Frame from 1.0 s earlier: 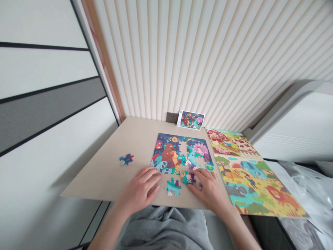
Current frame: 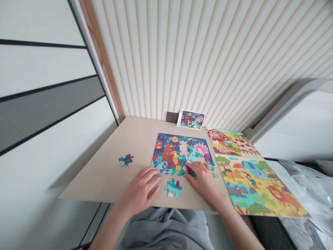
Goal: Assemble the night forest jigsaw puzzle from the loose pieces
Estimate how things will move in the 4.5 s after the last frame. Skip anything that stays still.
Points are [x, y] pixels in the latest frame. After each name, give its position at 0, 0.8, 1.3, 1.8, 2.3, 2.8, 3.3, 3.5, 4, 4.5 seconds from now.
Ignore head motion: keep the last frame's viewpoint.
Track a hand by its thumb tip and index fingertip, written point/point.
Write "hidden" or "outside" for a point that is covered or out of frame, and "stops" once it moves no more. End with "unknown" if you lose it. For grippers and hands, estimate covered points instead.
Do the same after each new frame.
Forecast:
navy and orange puzzle piece: [205, 192] [205, 192] [205, 192] [205, 192] [205, 192] [208, 189] [204, 190] [202, 188] [192, 150] [189, 150]
right hand: [187, 174]/[185, 166] [187, 174]/[185, 168] [186, 178]/[181, 177] [198, 176]/[192, 173] [211, 202]/[208, 194] [204, 198]/[201, 184] [201, 197]/[197, 184] [200, 197]/[196, 184] [189, 156]/[186, 146] [185, 153]/[182, 149]

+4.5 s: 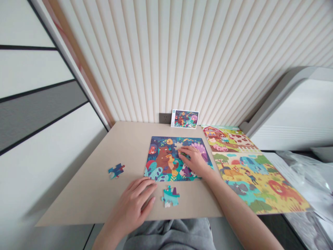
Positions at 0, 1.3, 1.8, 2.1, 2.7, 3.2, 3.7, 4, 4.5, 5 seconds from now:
navy and orange puzzle piece: [183, 153] [183, 154] [181, 153] [182, 148] [181, 145] stops
turquoise puzzle piece: [171, 197] [171, 197] [171, 197] [171, 197] [171, 197] [171, 197] [171, 197] [171, 197] [171, 198] [187, 156]
left hand: [152, 198]/[159, 186] [152, 198]/[159, 186] [153, 197]/[160, 187] [152, 197]/[159, 187] [152, 198]/[159, 187] [152, 198]/[159, 187] [152, 197]/[159, 187] [152, 196]/[159, 186] [151, 190]/[157, 181] [149, 190]/[156, 181]
right hand: [181, 155]/[177, 151] [181, 156]/[178, 150] [181, 155]/[177, 151] [182, 150]/[178, 145] [180, 148]/[177, 146] [180, 149]/[177, 148] [181, 149]/[178, 150] [177, 175]/[173, 174] [177, 208]/[169, 194] [189, 160]/[185, 152]

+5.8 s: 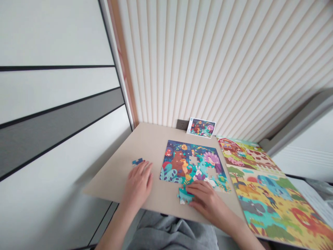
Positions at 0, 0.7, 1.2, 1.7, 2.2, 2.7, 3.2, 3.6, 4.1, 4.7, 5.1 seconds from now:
turquoise puzzle piece: [186, 194] [185, 194] [185, 195] [185, 195] [185, 195] [185, 195] [185, 195] [185, 195] [185, 196] [185, 198] [214, 171]
blue puzzle piece with red tab: [138, 162] [143, 167] [169, 166] [184, 150] [191, 159] stops
left hand: [151, 174]/[154, 164] [147, 169]/[144, 158] [173, 169]/[174, 161] [184, 153]/[187, 149] [186, 165]/[191, 164] [186, 167]/[192, 166] [187, 167]/[192, 166] [172, 154]/[173, 151] [168, 152]/[169, 149] stops
right hand: [192, 203]/[185, 190] [192, 202]/[186, 194] [196, 190]/[190, 182] [201, 153]/[198, 152] [196, 157]/[193, 155] [195, 158]/[193, 157] [195, 161]/[192, 158] [194, 180]/[191, 178] [189, 206]/[187, 193] [189, 211]/[186, 201] [218, 180]/[215, 170]

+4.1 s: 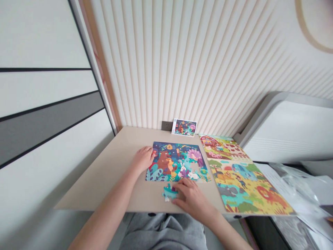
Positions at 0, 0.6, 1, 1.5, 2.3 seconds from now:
turquoise puzzle piece: [170, 192] [170, 194] [196, 166] stops
right hand: [174, 201]/[172, 189] [174, 206]/[171, 197] [199, 173]/[196, 165] [200, 171]/[195, 168] [200, 172]/[193, 167]

